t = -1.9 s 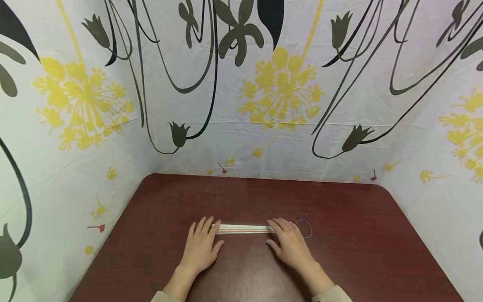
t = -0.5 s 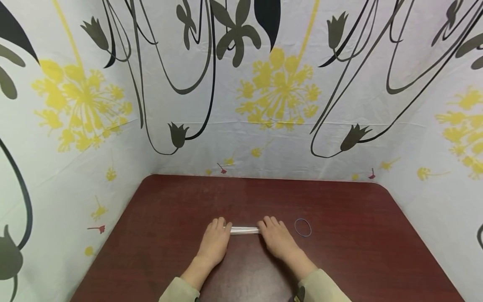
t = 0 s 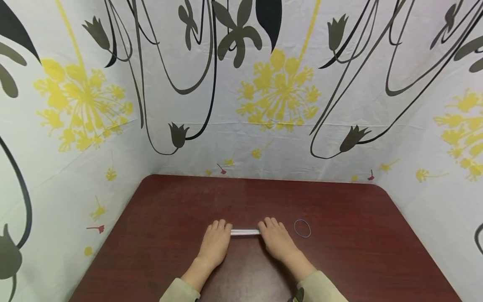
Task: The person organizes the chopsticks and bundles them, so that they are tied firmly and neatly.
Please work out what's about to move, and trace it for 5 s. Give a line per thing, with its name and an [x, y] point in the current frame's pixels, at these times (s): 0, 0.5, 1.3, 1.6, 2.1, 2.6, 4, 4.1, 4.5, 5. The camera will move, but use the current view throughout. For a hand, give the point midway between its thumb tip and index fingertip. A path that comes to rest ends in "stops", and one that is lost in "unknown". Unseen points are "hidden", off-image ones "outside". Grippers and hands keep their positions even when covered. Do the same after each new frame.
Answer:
right hand: [268, 232] [269, 235] [263, 236] [268, 236] [268, 229] [275, 212] [270, 217] [270, 217] [278, 214] [301, 215]

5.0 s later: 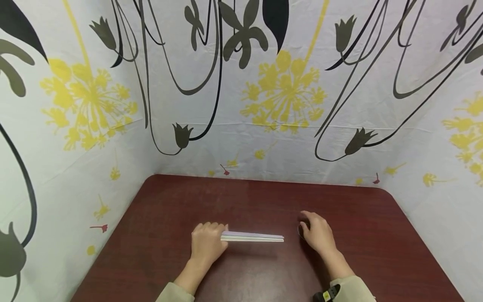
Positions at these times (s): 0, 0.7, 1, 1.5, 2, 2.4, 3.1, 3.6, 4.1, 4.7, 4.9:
bundle of pastel chopsticks: [239, 237] [241, 238] [240, 238] [236, 231] [234, 225] [235, 225] [236, 223] [237, 224] [238, 226] [241, 231] [242, 232]
blue rubber band: [303, 231] [298, 230] [291, 227] [277, 228] [271, 229] [269, 230] [271, 228] [277, 229] [274, 230] [279, 233] [282, 231]
left hand: [225, 233] [228, 233] [227, 233] [222, 230] [219, 224] [222, 222] [223, 224] [224, 223] [225, 224] [227, 226] [227, 227]
right hand: [305, 218] [305, 222] [295, 222] [282, 227] [277, 242] [270, 244] [266, 246] [279, 230] [274, 234] [288, 237] [288, 231]

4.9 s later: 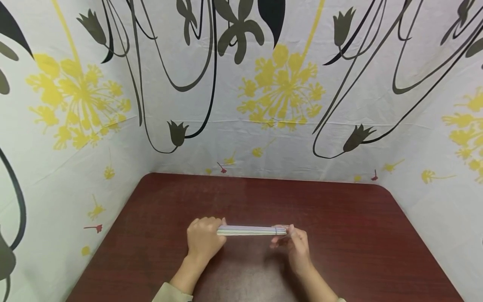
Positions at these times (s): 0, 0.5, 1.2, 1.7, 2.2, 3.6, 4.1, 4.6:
bundle of pastel chopsticks: [239, 231] [237, 229] [232, 224] [231, 223] [231, 222] [236, 233] [234, 231] [232, 228]
blue rubber band: [279, 231] [272, 232] [265, 228] [265, 227] [263, 226] [274, 236] [273, 235] [270, 228]
right hand: [286, 230] [270, 238] [270, 242] [263, 242] [260, 245] [271, 236] [278, 237] [286, 230]

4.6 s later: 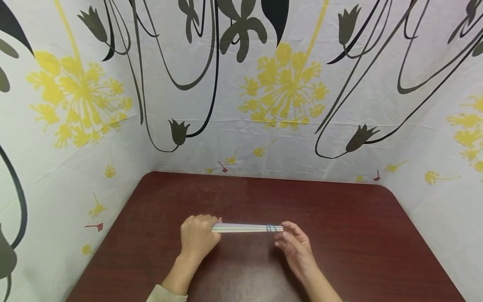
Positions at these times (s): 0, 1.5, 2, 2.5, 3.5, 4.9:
bundle of pastel chopsticks: [233, 228] [240, 232] [244, 237] [244, 237] [251, 241] [244, 235]
blue rubber band: [272, 228] [268, 235] [266, 239] [266, 241] hidden [255, 236]
left hand: [218, 225] [222, 226] [230, 228] [230, 229] [236, 232] [230, 229]
right hand: [288, 231] [277, 237] [267, 242] [268, 241] [254, 244] [263, 237]

